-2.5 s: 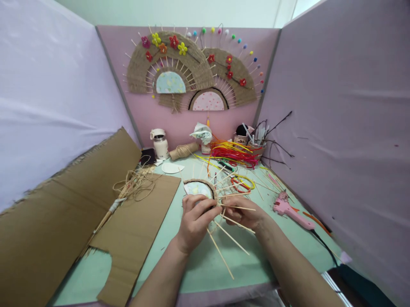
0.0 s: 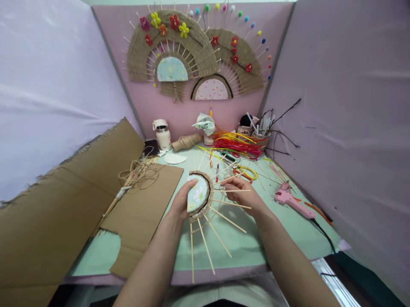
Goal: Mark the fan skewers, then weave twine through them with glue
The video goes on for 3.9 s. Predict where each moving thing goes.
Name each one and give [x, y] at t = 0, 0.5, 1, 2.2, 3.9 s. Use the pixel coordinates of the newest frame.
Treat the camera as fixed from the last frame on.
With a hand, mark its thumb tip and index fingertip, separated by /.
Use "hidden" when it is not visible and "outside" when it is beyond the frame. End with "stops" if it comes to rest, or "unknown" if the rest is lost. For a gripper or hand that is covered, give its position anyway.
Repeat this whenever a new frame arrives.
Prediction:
semicircle fan with skewers: [202, 194] [200, 193] [198, 192] [193, 188] hidden
pink hot glue gun: [290, 200] [290, 200] [290, 200] [287, 196] [226, 201]
right hand: [223, 184]/[222, 185] [219, 196]/[215, 186] [221, 189]/[220, 191] [288, 200]/[292, 198] [222, 210]/[212, 211]

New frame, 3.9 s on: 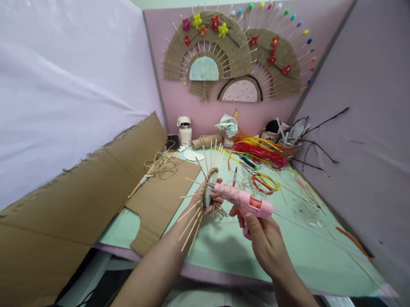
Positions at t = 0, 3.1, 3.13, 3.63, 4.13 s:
pink hot glue gun: [249, 205] [239, 198] [239, 198] [303, 195] [295, 216]
right hand: [245, 212]/[232, 212] [248, 197]/[236, 203] [248, 197]/[236, 203] [294, 198]/[287, 193] [289, 204]/[290, 189]

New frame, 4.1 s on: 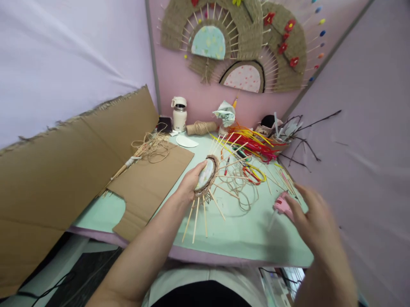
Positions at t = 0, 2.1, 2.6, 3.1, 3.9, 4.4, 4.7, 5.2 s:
semicircle fan with skewers: [206, 177] hidden [213, 182] [212, 180] [211, 178] stops
right hand: [278, 195]/[279, 181] [245, 173]/[246, 173] [236, 172]/[237, 170] [253, 172]/[250, 175] [230, 180]/[231, 180] [230, 181]/[231, 181] [235, 179]/[232, 179] [240, 179]/[233, 176]

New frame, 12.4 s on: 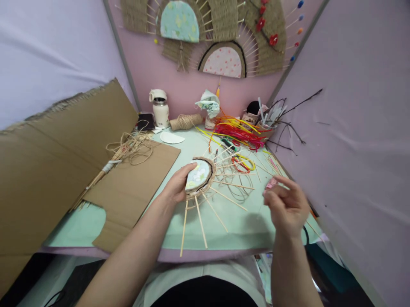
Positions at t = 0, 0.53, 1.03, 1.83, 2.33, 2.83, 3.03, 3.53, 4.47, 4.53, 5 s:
semicircle fan with skewers: [201, 177] [202, 173] [204, 173] [210, 184] stops
pink hot glue gun: [271, 184] [271, 184] [289, 188] [279, 198] [272, 194] [269, 193] [269, 193] [268, 192] [268, 193] [268, 193] [284, 194]
left hand: [198, 165]/[201, 166] [198, 166]/[200, 163] [200, 166]/[200, 165] [210, 174]/[209, 172] stops
right hand: [269, 192]/[277, 177] [306, 190]/[298, 195] [284, 192]/[285, 188] [278, 203]/[262, 207] [273, 199]/[260, 207] [272, 199]/[258, 204] [272, 199]/[259, 206] [271, 198]/[260, 207] [271, 198]/[261, 207] [271, 198]/[261, 207] [284, 203]/[268, 203]

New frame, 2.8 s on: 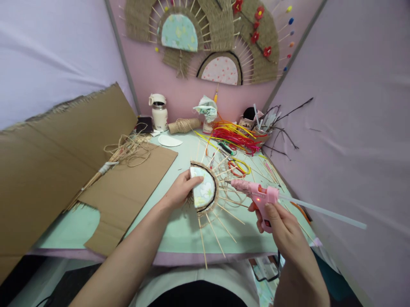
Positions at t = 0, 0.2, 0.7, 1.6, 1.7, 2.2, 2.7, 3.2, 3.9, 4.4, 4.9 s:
semicircle fan with skewers: [205, 188] [205, 188] [205, 188] [205, 187] [205, 187] [205, 188] [199, 183] [199, 190] [200, 194] [197, 189] [195, 185]
pink hot glue gun: [259, 195] [259, 195] [259, 195] [259, 196] [259, 196] [274, 197] [269, 194] [274, 198] stops
loose jute twine strand: [231, 191] [231, 191] [231, 191] [231, 191] [231, 191] [231, 191] [231, 191] [229, 181] [229, 187] [228, 179] [226, 182]
left hand: [206, 178]/[205, 177] [206, 179]/[206, 176] [207, 178]/[206, 177] [206, 179]/[206, 177] [206, 179]/[206, 177] [205, 179]/[205, 176] [197, 173]/[201, 174] [200, 179]/[203, 181] [202, 184]/[204, 185] unknown
right hand: [264, 202]/[252, 207] [264, 202]/[253, 209] [264, 201]/[254, 211] [263, 201]/[255, 210] [264, 201]/[255, 210] [275, 206]/[261, 207] [270, 193]/[274, 192] [231, 186]/[225, 182] [227, 188]/[228, 191] [235, 180]/[232, 177] [227, 189]/[230, 178]

